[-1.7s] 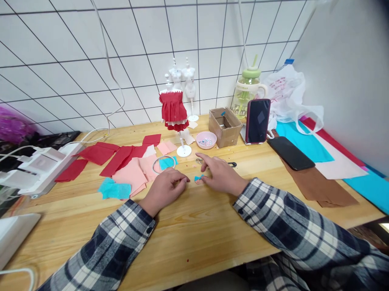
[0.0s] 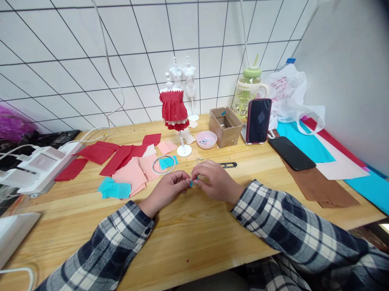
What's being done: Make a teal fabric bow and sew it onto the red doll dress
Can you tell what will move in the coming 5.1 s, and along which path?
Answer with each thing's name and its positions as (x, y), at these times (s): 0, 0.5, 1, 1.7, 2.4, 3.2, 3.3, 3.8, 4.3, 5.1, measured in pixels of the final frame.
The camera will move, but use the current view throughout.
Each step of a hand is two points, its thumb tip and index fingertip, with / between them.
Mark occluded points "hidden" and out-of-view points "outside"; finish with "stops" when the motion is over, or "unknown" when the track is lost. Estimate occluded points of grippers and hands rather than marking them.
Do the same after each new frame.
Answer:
small teal and pink fabric bow: (191, 184) (192, 182) (188, 181) (191, 181) (193, 175) (193, 181) (193, 180) (190, 175) (189, 177) (192, 179)
left hand: (194, 181)/(191, 186) (194, 180)/(190, 185) (190, 180)/(187, 181) (194, 182)/(190, 187) (191, 179)/(189, 183) (186, 181)/(191, 179) (186, 179)/(190, 179) (189, 178)/(186, 177) (193, 180)/(191, 183) (193, 180)/(192, 184)
right hand: (195, 181)/(194, 181) (196, 180)/(194, 180) (195, 182)/(190, 181) (195, 181)/(193, 181) (198, 174)/(194, 173) (196, 180)/(195, 171) (199, 177)/(196, 171) (195, 176)/(196, 175) (195, 179)/(195, 179) (194, 180)/(194, 177)

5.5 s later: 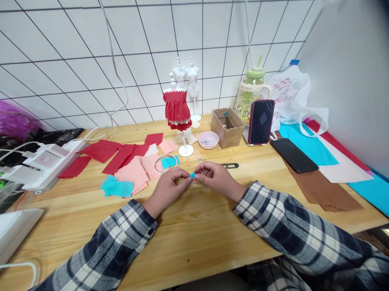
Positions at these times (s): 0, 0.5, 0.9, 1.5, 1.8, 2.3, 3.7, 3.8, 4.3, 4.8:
small teal and pink fabric bow: (193, 176) (194, 177) (193, 175) (196, 169) (201, 163) (199, 166) (180, 111) (180, 112) (184, 108) (188, 101)
white mini mannequin with red doll dress: (179, 113) (179, 113) (179, 113) (179, 113) (179, 113) (175, 116) (175, 118) (175, 118) (175, 117) (181, 121)
left hand: (193, 178)/(191, 182) (195, 181)/(192, 183) (191, 176)/(190, 181) (191, 176)/(192, 178) (180, 164)/(180, 157) (185, 145)/(187, 146) (186, 147)/(187, 155) (186, 147)/(187, 154) (186, 147)/(188, 154) (188, 149)/(189, 154)
right hand: (194, 177)/(196, 175) (195, 178)/(197, 178) (194, 176)/(197, 175) (198, 168)/(200, 170) (203, 162)/(205, 165) (202, 165)/(204, 170) (184, 107)/(186, 114) (185, 108)/(186, 114) (187, 105)/(189, 112) (192, 99)/(192, 107)

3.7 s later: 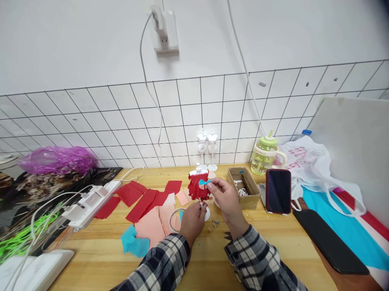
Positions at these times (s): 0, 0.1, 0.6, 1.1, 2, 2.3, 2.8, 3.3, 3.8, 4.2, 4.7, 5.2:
small teal and pink fabric bow: (204, 184) (204, 184) (208, 183) (211, 179) (212, 178) (212, 177) (214, 178) (214, 178) (219, 179) (211, 183) (209, 185) (207, 186)
right hand: (207, 183)/(208, 184) (208, 183)/(208, 184) (210, 183)/(211, 185) (214, 180)/(214, 181) (215, 180)/(215, 180) (214, 180)/(214, 181) (217, 180)/(217, 176) (216, 181)/(218, 177) (221, 181)/(221, 182) (213, 185)/(214, 185) (212, 187)/(212, 188) (210, 187)/(211, 188)

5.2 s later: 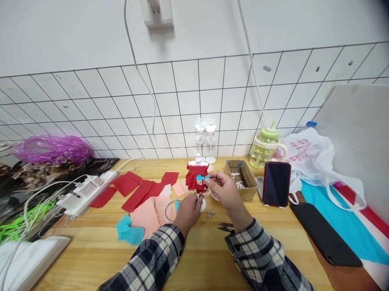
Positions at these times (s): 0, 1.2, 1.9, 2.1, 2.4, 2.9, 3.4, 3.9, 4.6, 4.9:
small teal and pink fabric bow: (202, 178) (201, 183) (204, 180) (205, 181) (202, 185) (203, 183) (202, 181) (204, 178) (206, 180) (210, 179)

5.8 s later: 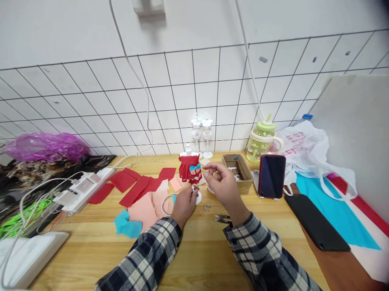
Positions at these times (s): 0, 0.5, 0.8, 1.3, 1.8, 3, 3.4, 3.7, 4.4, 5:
small teal and pink fabric bow: (195, 169) (195, 172) (196, 170) (197, 169) (197, 171) (200, 171) (200, 171) (202, 172) (208, 174) (211, 177)
white mini mannequin with red doll dress: (190, 170) (191, 171) (192, 170) (192, 169) (191, 170) (195, 170) (195, 169) (196, 170) (199, 173) (201, 175)
right hand: (205, 174)/(203, 169) (205, 176)/(198, 172) (205, 179)/(200, 177) (197, 218)/(190, 217) (201, 213)/(194, 203) (202, 192)/(201, 182) (202, 192)/(202, 182) (204, 189)/(206, 184) (211, 176)/(211, 183) (211, 175)/(215, 186)

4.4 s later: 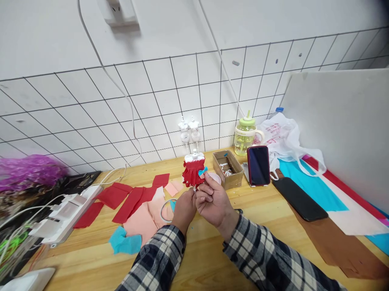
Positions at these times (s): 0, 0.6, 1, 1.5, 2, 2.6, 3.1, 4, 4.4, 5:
small teal and pink fabric bow: (202, 172) (206, 174) (204, 174) (202, 173) (201, 173) (190, 168) (191, 168) stops
white mini mannequin with red doll dress: (193, 174) (196, 175) (194, 174) (192, 173) (191, 174) (184, 170) (185, 169) (188, 167) stops
thin white tape roll: (170, 210) (170, 210) (170, 210) (170, 210) (170, 210) (170, 210) (170, 210) (170, 210) (173, 208) (167, 196)
right hand: (205, 174)/(206, 180) (206, 173)/(211, 182) (206, 172)/(208, 185) (201, 177)/(203, 182) (199, 178)/(203, 187) (200, 219)/(196, 221) (197, 228)/(192, 229) (211, 206)/(208, 205) (214, 208)/(210, 205) (220, 206)/(221, 205)

